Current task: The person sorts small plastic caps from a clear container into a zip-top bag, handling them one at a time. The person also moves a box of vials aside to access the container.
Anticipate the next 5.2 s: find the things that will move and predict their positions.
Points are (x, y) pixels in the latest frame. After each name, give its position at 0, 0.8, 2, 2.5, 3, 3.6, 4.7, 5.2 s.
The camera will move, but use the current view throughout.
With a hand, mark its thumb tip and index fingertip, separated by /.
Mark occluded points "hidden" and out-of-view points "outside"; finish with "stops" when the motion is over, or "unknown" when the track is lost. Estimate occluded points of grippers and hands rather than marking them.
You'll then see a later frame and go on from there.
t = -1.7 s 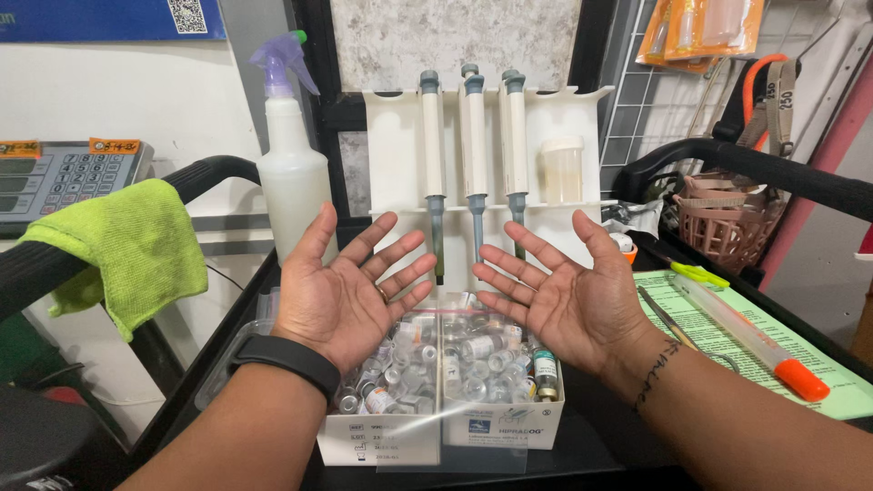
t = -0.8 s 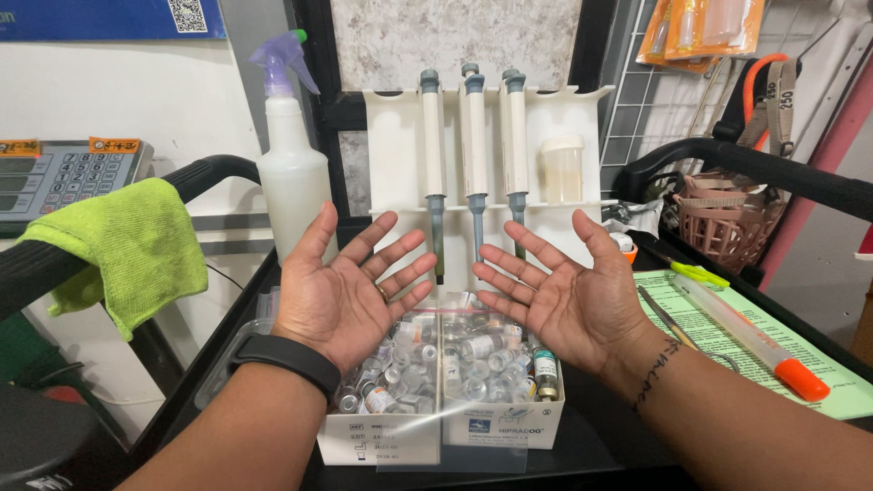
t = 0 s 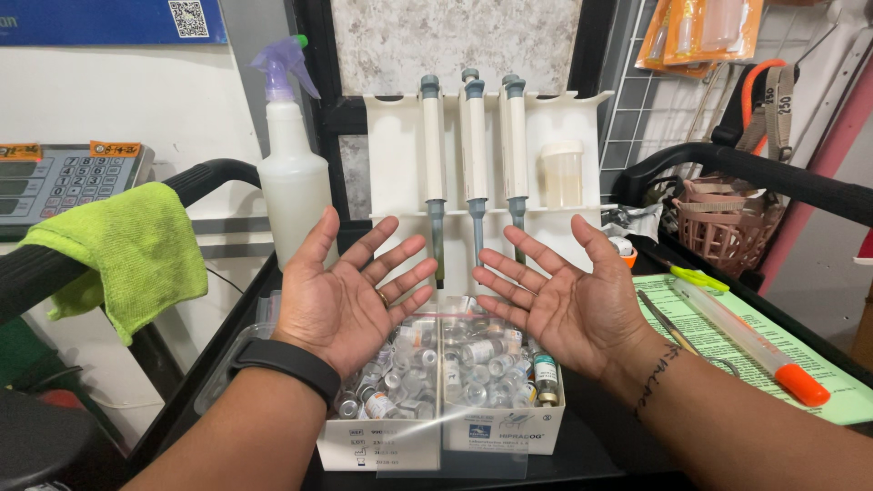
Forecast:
clear zip-top bag: (452, 391) (457, 388) (623, 396) stops
clear plastic container of caps: (232, 370) (232, 370) (232, 370) (232, 370) (232, 370) (296, 377) (377, 271) (445, 299)
white cardboard box of vials: (382, 397) (382, 397) (382, 397) (382, 397) (382, 397) (382, 397) (377, 400) (313, 401)
Hipradog box of vials with blue logo: (502, 386) (502, 386) (502, 386) (502, 386) (502, 386) (502, 386) (487, 377) (408, 386)
small translucent plastic cup: hidden (304, 367) (304, 367) (304, 367) (363, 294) (431, 306) (302, 333) (302, 333)
left hand: (326, 210)/(398, 224) (391, 277)/(374, 283) (421, 372)/(409, 353) (308, 344)/(291, 342) (385, 329)/(360, 294) (253, 360)/(225, 354) (322, 251)/(309, 277) (388, 277)/(376, 295)
right hand: (576, 214)/(500, 234) (497, 314)/(518, 318) (618, 285)/(625, 260) (572, 286)/(577, 298) (498, 293)/(485, 298) (426, 322)/(436, 295) (508, 335)/(518, 378) (491, 332)/(485, 352)

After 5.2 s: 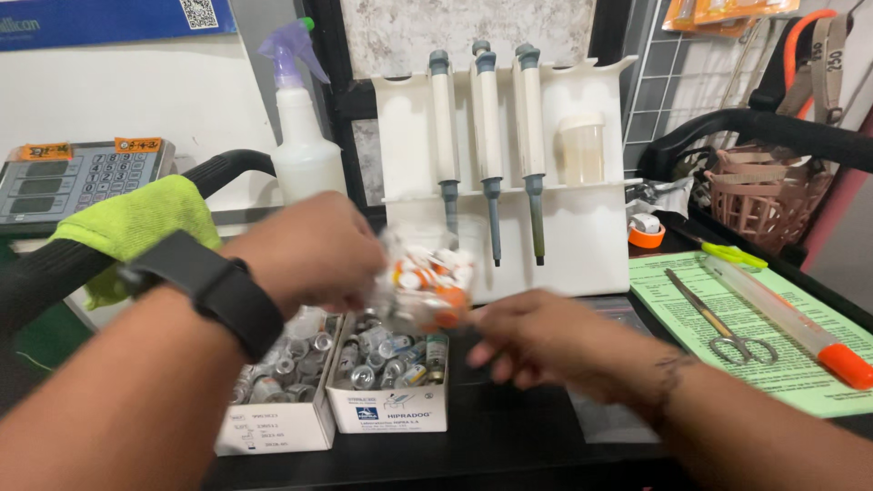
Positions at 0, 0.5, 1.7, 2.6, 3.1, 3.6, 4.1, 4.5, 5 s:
clear zip-top bag: (610, 404) (627, 381) (590, 261) (589, 298) (586, 265) (611, 279) (619, 308) (643, 288) (638, 318)
clear plastic container of caps: (427, 280) (527, 372) stops
white cardboard box of vials: (280, 382) (296, 360) stops
left hand: (376, 261)/(366, 280) (479, 361)/(469, 329) (585, 227)/(576, 245) (597, 275)/(578, 292) (535, 232)/(521, 231) (525, 226)/(527, 231) (542, 250)/(549, 263) (512, 313)/(501, 311) (499, 387)/(482, 355)
right hand: (487, 314)/(483, 334) (606, 319)/(612, 311) (604, 212)/(611, 241) (595, 264)/(607, 291) (602, 249)/(601, 240) (561, 301)/(596, 212) (561, 322)/(582, 175) (592, 292)/(614, 189) (583, 330)/(592, 217)

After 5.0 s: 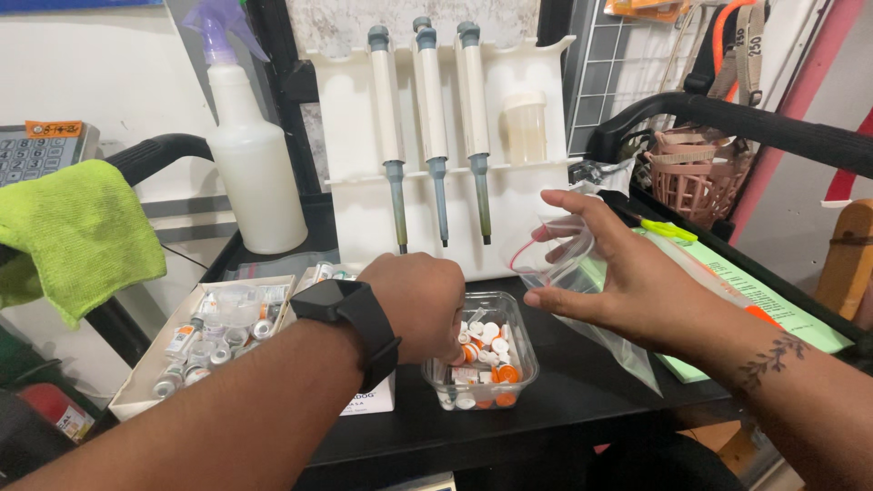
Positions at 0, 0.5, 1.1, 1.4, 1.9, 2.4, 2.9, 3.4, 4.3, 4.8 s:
clear zip-top bag: (580, 289) (576, 292) (576, 295) (576, 296) (576, 294) (563, 310) hidden hidden (532, 316) (532, 316)
needle with blue hub: hidden hidden hidden hidden (445, 309) hidden hidden hidden (446, 251) (450, 273)
clear needle cap: (472, 317) (472, 317) (472, 317) (472, 317) (472, 317) (472, 317) (463, 305) (453, 293) (469, 260) (460, 278)
left hand: (453, 365)/(436, 335) (446, 332)/(452, 320) (461, 362)/(468, 366) (468, 359)/(468, 362) (467, 280)/(467, 293) (413, 280)/(409, 291) (404, 275)/(394, 292) (402, 295)/(403, 293) (420, 248)/(422, 217) (444, 270)/(444, 243)
right hand: (532, 304)/(540, 194) (525, 311)/(533, 203) (525, 312)/(534, 202) (529, 313)/(535, 203) (526, 306)/(542, 208) (516, 278)/(524, 255) (491, 320)/(469, 309) (471, 298)/(477, 293) (479, 269)/(487, 239) (472, 285)/(466, 238)

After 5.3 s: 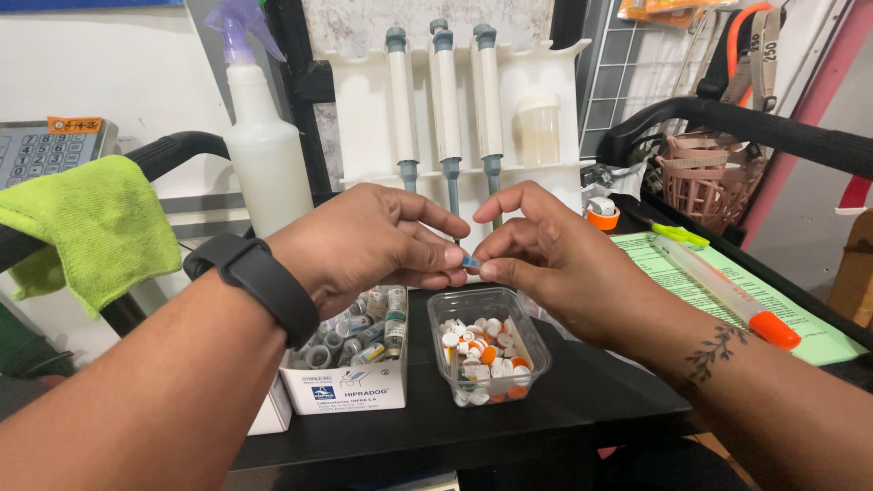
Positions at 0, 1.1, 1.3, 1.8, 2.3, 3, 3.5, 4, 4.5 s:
clear zip-top bag: (548, 316) (548, 316) (548, 316) (548, 316) (574, 297) (594, 334) stops
clear plastic container of caps: (487, 348) (511, 339) (507, 341) (491, 349) stops
needle with blue hub: (468, 262) (451, 339) (446, 340) (433, 341) stops
clear needle cap: (482, 266) hidden hidden (431, 355) stops
left hand: (453, 249)/(462, 235) (438, 341)/(427, 324) (432, 310)/(425, 313) (441, 320)/(437, 310) (447, 327)/(438, 314) (459, 351)/(452, 334) (462, 339)/(464, 328) (518, 246)/(493, 250) (468, 336)/(459, 323)
right hand: (487, 269)/(483, 228) (532, 310)/(528, 290) (522, 310)/(519, 289) (538, 295)/(556, 252) (550, 345)/(539, 249) (523, 337)/(537, 255) stops

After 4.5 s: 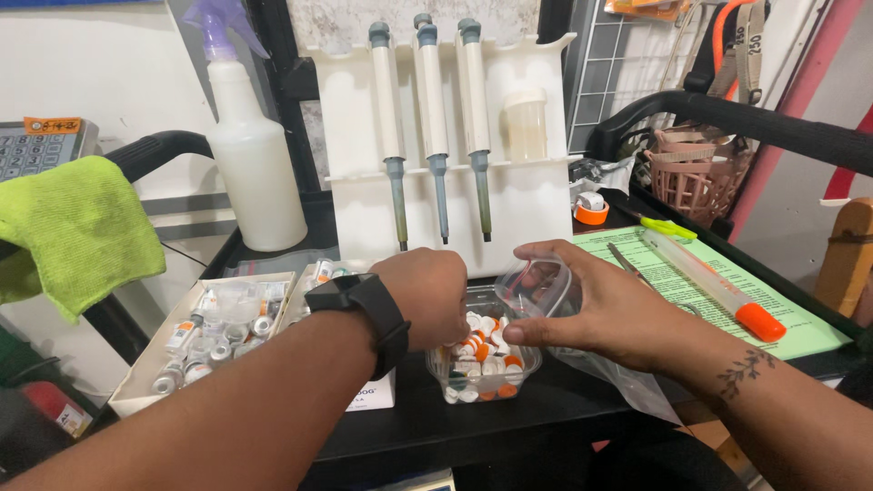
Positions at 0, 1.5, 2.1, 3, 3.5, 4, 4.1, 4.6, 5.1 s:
left hand: (457, 335)/(447, 322) (488, 254)/(484, 253) (485, 333)/(455, 311) (476, 350)/(456, 328) (496, 267)/(473, 264) (457, 356)/(437, 325) (463, 357)/(441, 324) (497, 268)/(461, 271) (446, 359)/(441, 341)
right hand: (508, 336)/(523, 254) (509, 330)/(518, 252) (511, 331)/(527, 256) (527, 308)/(531, 252) (518, 339)/(523, 267) (513, 331)/(517, 255) (513, 332)/(517, 255) (509, 343)/(516, 265) (510, 336)/(521, 261)

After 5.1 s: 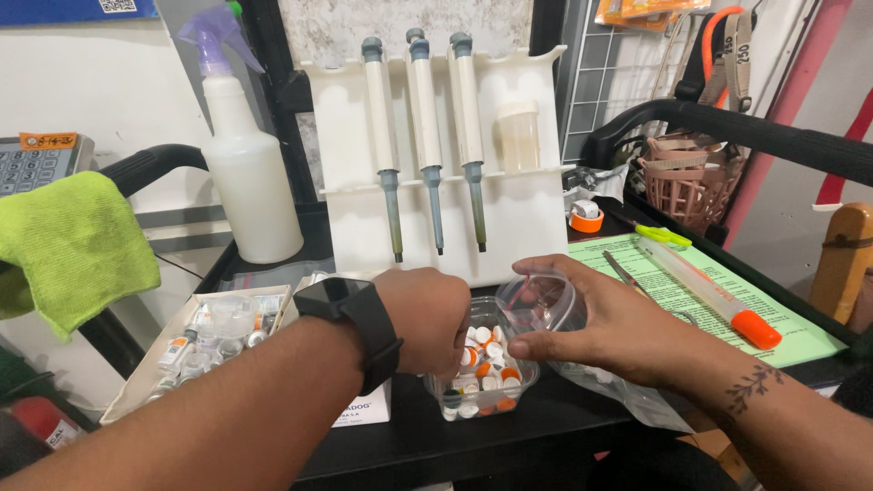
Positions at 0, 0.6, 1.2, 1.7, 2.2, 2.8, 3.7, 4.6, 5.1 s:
small slim clear plastic piece: hidden hidden hidden hidden hidden hidden (463, 341) (416, 400) (416, 400)
left hand: (446, 372)/(441, 353) (465, 349)/(446, 338) (479, 348)/(471, 347) (470, 359)/(468, 349) (456, 335)/(452, 330) (463, 350)/(454, 349) (467, 328)/(464, 324) (413, 342)/(403, 342) (444, 365)/(434, 338)
right hand: (509, 348)/(520, 271) (514, 349)/(523, 272) (523, 323)/(534, 256) (524, 331)/(532, 260) (519, 331)/(538, 261) (523, 330)/(535, 263) (521, 338)/(526, 269) (519, 326)/(538, 263) (520, 329)/(531, 264)

